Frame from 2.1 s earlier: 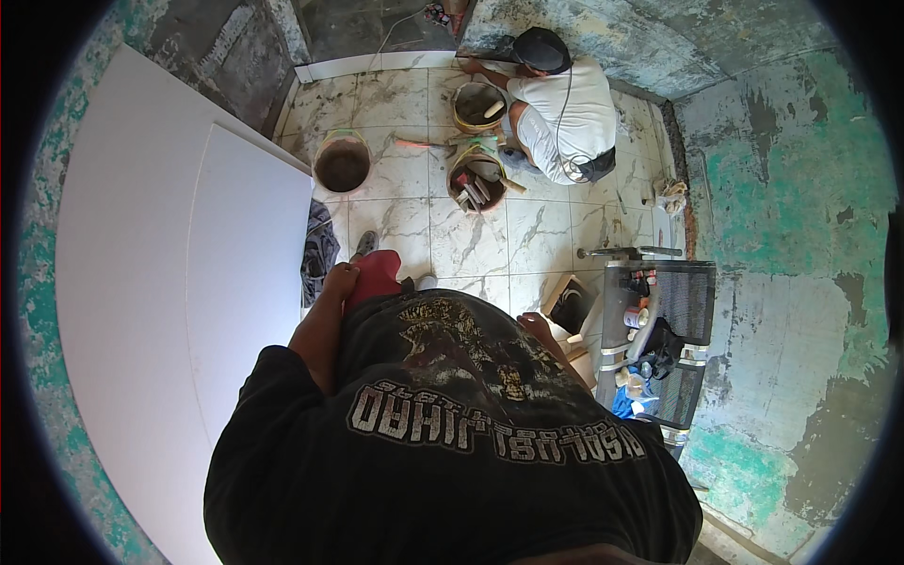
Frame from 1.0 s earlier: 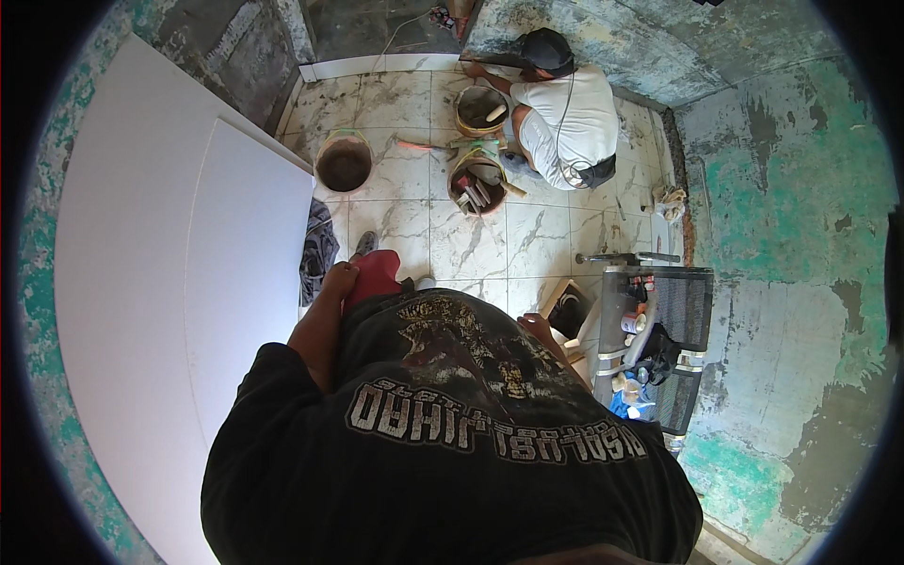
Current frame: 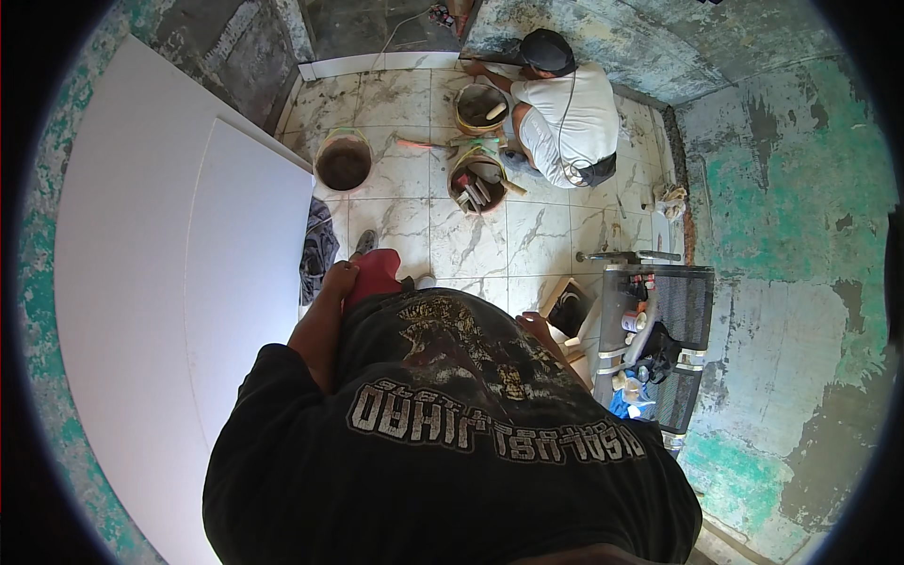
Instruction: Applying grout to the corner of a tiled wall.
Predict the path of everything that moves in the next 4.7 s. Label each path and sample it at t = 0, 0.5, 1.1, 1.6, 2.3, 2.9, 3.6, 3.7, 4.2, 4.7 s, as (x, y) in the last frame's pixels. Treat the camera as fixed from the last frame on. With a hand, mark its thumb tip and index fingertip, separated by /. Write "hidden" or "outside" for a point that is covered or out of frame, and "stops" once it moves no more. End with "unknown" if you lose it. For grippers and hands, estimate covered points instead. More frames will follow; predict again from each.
left hand: (357, 268)/(351, 267) (357, 268)/(351, 267) (356, 268)/(350, 267) (357, 268)/(351, 268) (357, 268)/(352, 268) (357, 269)/(352, 270) (302, 198)/(302, 202) (292, 177)/(291, 181) (298, 156)/(299, 158) (309, 171)/(307, 173)
right hand: (514, 318)/(522, 312) (515, 318)/(523, 311) (516, 317)/(526, 310) (517, 317)/(526, 310) (514, 319)/(524, 311) (514, 318)/(523, 310) (451, 265)/(465, 267) (427, 257)/(441, 256) (418, 241)/(429, 247) (453, 264)/(464, 268)

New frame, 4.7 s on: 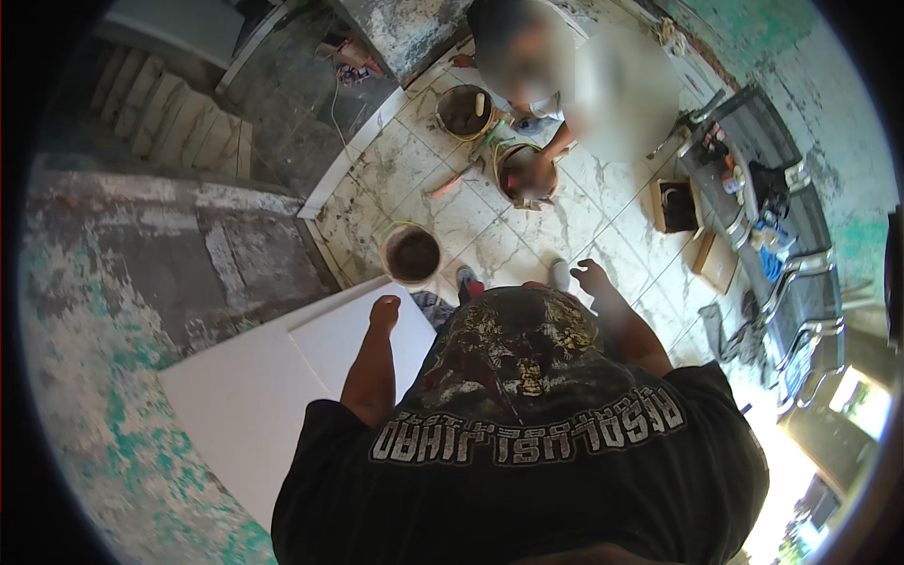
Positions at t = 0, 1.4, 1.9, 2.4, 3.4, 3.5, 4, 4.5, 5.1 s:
left hand: (397, 299)/(397, 299) (502, 309)/(495, 312) stops
right hand: (570, 272)/(580, 264) (657, 258)/(661, 252) (644, 256)/(648, 248) (652, 261)/(655, 253) (646, 259)/(649, 251) stops

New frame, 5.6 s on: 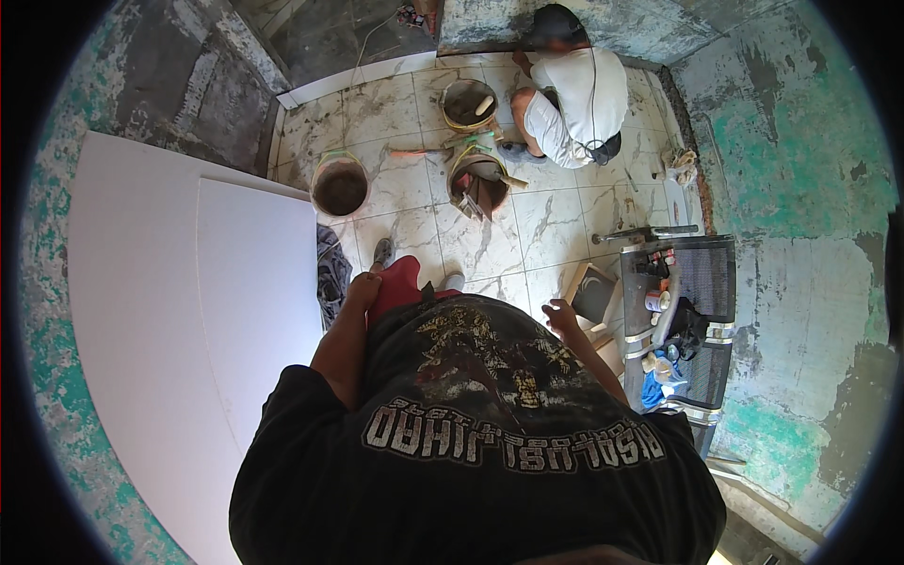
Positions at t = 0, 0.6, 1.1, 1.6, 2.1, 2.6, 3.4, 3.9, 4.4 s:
left hand: (380, 279)/(375, 279) (379, 279)/(373, 279) (380, 278)/(375, 279) (380, 278)/(376, 279) (381, 277)/(375, 278) (381, 274)/(376, 274) (314, 206)/(315, 211) (289, 189)/(291, 192) (293, 168)/(295, 170)
right hand: (541, 307)/(549, 303) (539, 307)/(547, 303) (540, 307)/(548, 303) (540, 308)/(549, 304) (541, 305)/(550, 301) (539, 307)/(548, 304) (470, 262)/(482, 261) (441, 237)/(457, 241) (441, 265)/(456, 257)

